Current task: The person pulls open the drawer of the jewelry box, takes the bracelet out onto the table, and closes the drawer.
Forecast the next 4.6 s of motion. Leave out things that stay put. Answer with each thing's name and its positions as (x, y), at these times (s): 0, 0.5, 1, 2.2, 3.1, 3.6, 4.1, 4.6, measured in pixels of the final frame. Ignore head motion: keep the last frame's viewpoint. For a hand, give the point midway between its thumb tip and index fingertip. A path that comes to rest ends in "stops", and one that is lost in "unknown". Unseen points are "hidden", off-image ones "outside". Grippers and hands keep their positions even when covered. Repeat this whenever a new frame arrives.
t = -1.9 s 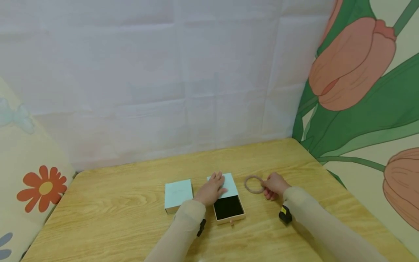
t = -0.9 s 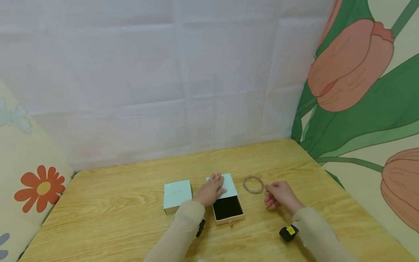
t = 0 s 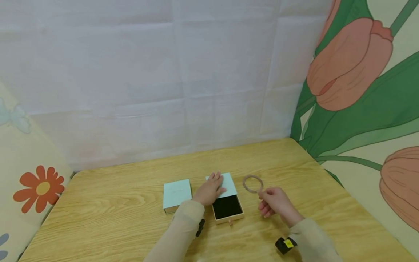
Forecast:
right hand: (262, 198) (257, 204) (250, 213) (231, 228) (232, 227) (231, 225) stops

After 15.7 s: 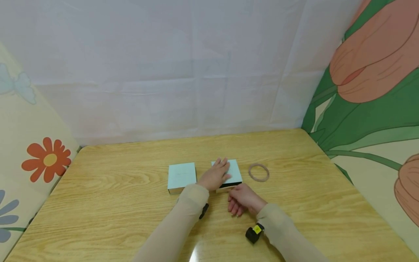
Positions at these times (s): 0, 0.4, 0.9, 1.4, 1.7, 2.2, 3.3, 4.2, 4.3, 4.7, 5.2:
right hand: (231, 200) (230, 198) (229, 196) (228, 194) (228, 195) (225, 198) (196, 182) (181, 173) (182, 173) (182, 176) (181, 177)

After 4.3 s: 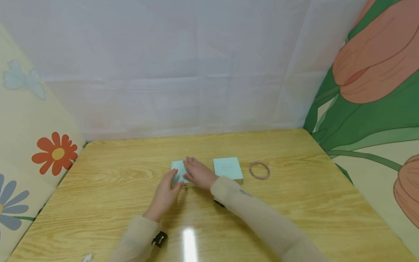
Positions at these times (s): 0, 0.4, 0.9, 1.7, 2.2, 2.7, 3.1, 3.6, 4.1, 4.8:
left hand: (181, 178) (177, 182) (179, 192) (189, 190) (190, 190) (190, 191) (190, 193) (190, 195) stops

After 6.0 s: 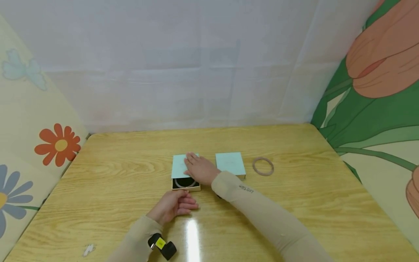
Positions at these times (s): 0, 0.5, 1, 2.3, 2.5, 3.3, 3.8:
left hand: (191, 196) (191, 197) (191, 198) (190, 203) (190, 203) (190, 205) (186, 202)

